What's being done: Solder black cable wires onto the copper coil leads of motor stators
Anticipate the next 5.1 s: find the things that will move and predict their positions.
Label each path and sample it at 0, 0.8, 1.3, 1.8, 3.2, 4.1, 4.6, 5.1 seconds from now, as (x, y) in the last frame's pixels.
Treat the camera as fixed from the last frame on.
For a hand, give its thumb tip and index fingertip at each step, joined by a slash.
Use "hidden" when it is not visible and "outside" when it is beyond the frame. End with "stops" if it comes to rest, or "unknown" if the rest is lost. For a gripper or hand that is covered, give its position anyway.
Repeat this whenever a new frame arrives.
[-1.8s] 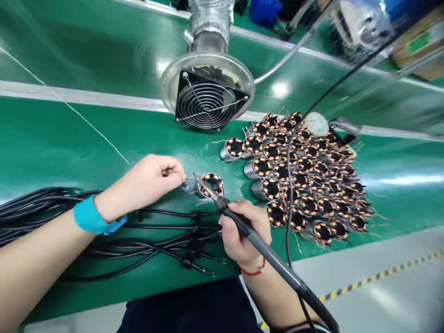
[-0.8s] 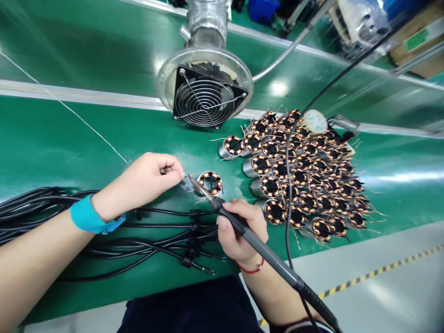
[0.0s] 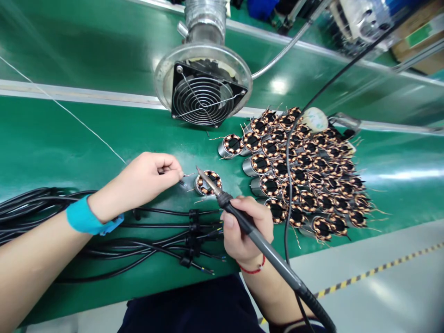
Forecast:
soldering iron: (257, 239) (214, 198) (217, 199) (214, 200) (262, 261) (254, 261) (257, 259) (245, 243)
black power cable: (163, 170) (162, 169) (162, 178) (166, 189) (162, 190) stops
thin silver solder wire: (67, 110) (42, 100) (27, 99) (28, 100) (67, 121) (69, 143) (70, 143) (63, 140)
left hand: (181, 174)/(177, 182) (181, 171)/(177, 180) (181, 172)/(179, 179) (182, 185)/(181, 192) (177, 186)/(175, 194) stops
right hand: (224, 216)/(231, 202) (198, 186)/(195, 165) (199, 182)/(200, 161) (195, 188)/(194, 166) (227, 237)/(224, 219) (221, 237)/(219, 220) (225, 237)/(221, 219) (215, 214)/(217, 184)

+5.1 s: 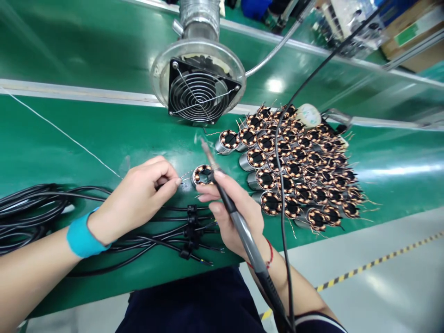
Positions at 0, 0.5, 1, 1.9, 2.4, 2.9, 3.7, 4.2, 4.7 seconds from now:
soldering iron: (241, 227) (212, 201) (211, 197) (215, 197) (249, 223) (257, 251) (255, 248) (247, 232) (221, 196)
thin silver solder wire: (62, 132) (44, 119) (48, 105) (50, 112) (65, 115) (78, 135) (80, 138) (77, 136) hidden
left hand: (175, 178)/(174, 187) (174, 177)/(173, 186) (178, 180)/(184, 184) (177, 183)/(180, 189) (183, 185)/(184, 190) (182, 184)/(183, 188) (182, 184)/(183, 187) (183, 184)/(184, 188) (184, 185)/(183, 175)
right hand: (212, 203)/(214, 172) (197, 191)/(191, 169) (193, 187)/(192, 163) (199, 185)/(190, 166) (226, 201)/(231, 176) (227, 232)/(223, 220) (226, 231)/(224, 216) (224, 208)/(224, 185) (208, 190)/(200, 166)

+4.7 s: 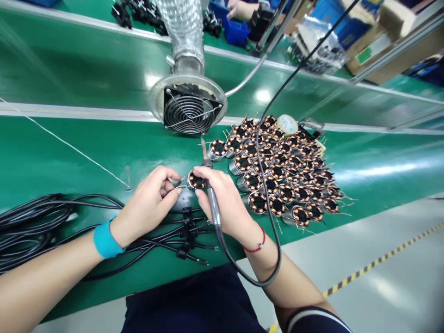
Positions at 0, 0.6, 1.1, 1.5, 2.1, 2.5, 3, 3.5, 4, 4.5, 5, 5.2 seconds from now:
soldering iron: (212, 196) (199, 194) (197, 195) (200, 195) (208, 198) (208, 199) (225, 180) (213, 164) (220, 196) (212, 194) stops
copper-wound motor stator: (198, 179) (192, 187) (190, 188) (192, 186) (199, 193) (200, 192) (182, 170) (154, 141) stops
copper-wound motor stator: (217, 149) (217, 149) (217, 149) (217, 149) (217, 149) (217, 149) (217, 149) (215, 149) (204, 182) stops
black power cable: (164, 190) (157, 193) (147, 199) (152, 194) (163, 199) (165, 196) (144, 171) (141, 154) stops
thin silver solder wire: (67, 143) (67, 143) (67, 143) (67, 143) (67, 143) (67, 143) (67, 143) (67, 143) (67, 143) (67, 143) (64, 111) (52, 131)
left hand: (179, 189)/(179, 180) (178, 179)/(172, 188) (174, 181)/(176, 187) (179, 178)/(178, 180) (189, 192)/(178, 199) (188, 182)/(185, 198) (167, 144)/(166, 152) (109, 120)/(111, 142) (189, 173)/(183, 178) (200, 173)/(191, 183) (193, 193)/(189, 195) (201, 181)/(195, 188)
right hand: (200, 192)/(192, 171) (186, 195)/(183, 173) (185, 197)/(181, 175) (192, 196)/(185, 178) (193, 199)/(189, 175) (196, 192)/(188, 178) (217, 171)/(214, 153) (219, 161)/(210, 148) (217, 195)/(204, 174) (201, 195)/(199, 172) stops

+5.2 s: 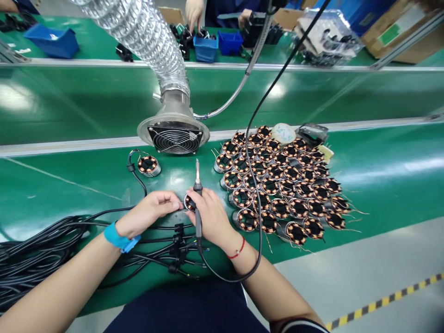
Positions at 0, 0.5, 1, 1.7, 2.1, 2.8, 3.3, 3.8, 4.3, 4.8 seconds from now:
soldering iron: (198, 212) (198, 210) (203, 209) (206, 227) (204, 227) (203, 224) (204, 222) (222, 240) (222, 238) (223, 236)
black power cable: (160, 228) (160, 228) (175, 225) (168, 223) (167, 222) (167, 214) (170, 206) (169, 193) stops
thin silver solder wire: (62, 179) (62, 172) (64, 166) (52, 166) (48, 166) (53, 153) (53, 155) (92, 154) (105, 159) (108, 158)
left hand: (184, 203)/(181, 209) (180, 211)/(179, 217) (187, 227)/(188, 223) (176, 224)/(180, 231) (174, 224)/(176, 231) (179, 213)/(174, 221) (182, 209)/(178, 214) (176, 195)/(177, 199) (176, 194)/(176, 199) (176, 192)/(179, 196)
right hand: (188, 211)/(186, 192) (190, 211)/(185, 191) (201, 208)/(190, 188) (193, 220)/(187, 203) (186, 224)/(185, 202) (182, 218)/(188, 198) (189, 210)/(193, 193) (205, 224)/(205, 215) stops

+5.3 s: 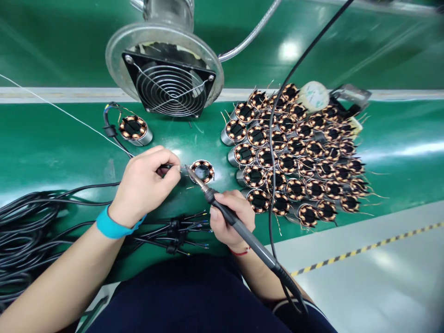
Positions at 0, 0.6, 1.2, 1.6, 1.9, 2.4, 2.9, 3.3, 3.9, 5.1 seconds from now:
soldering iron: (240, 228) (230, 221) (209, 192) (209, 189) (213, 187) (225, 204) (235, 243) (234, 242) (234, 239) (210, 202)
black power cable: (163, 169) (163, 168) (163, 168) (160, 171) (157, 176) (157, 178) (159, 177) (161, 177) (161, 176) (160, 186)
thin silver solder wire: (67, 113) (63, 116) (51, 114) (42, 136) (33, 101) (37, 110) (59, 119) (65, 120) (64, 120) (28, 92)
left hand: (175, 168)/(179, 173) (175, 167)/(179, 171) (174, 166)/(178, 170) (174, 169)/(172, 171) (179, 175)/(180, 178) (171, 175)/(173, 182) (174, 175)/(176, 181) (174, 175)/(177, 179) (174, 174)/(177, 179) (178, 181)/(186, 184)
right hand: (213, 209)/(215, 197) (206, 202)/(208, 183) (196, 179)/(192, 155) (194, 177)/(195, 154) (193, 177)/(198, 152) (208, 186)/(207, 162) (211, 223)/(211, 214) (209, 223)/(210, 212) (209, 221)/(212, 211) (194, 186)/(197, 161)

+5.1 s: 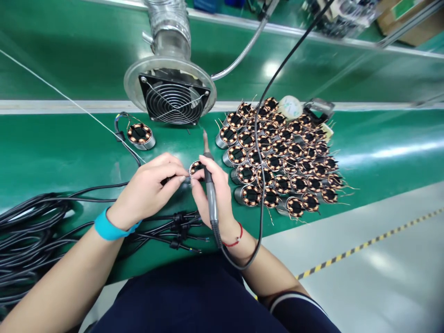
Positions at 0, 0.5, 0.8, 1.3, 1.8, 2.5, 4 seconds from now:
soldering iron: (210, 192) (206, 194) (205, 187) (234, 218) (240, 225) (240, 223) (246, 219)
thin silver solder wire: (74, 103) (69, 110) (72, 129) (85, 130) (94, 134) (97, 134) (93, 132)
left hand: (182, 175)/(189, 179) (178, 176)/(183, 180) (176, 175)/(180, 179) (181, 177)/(182, 180) (181, 176)/(183, 179) (181, 176)/(184, 178) (183, 173)/(184, 176)
right hand: (196, 180)/(198, 157) (195, 184)/(189, 164) (196, 175)/(191, 159) (214, 202)/(216, 186) (218, 212)/(215, 199) (219, 212)/(218, 198) (224, 209)/(218, 196)

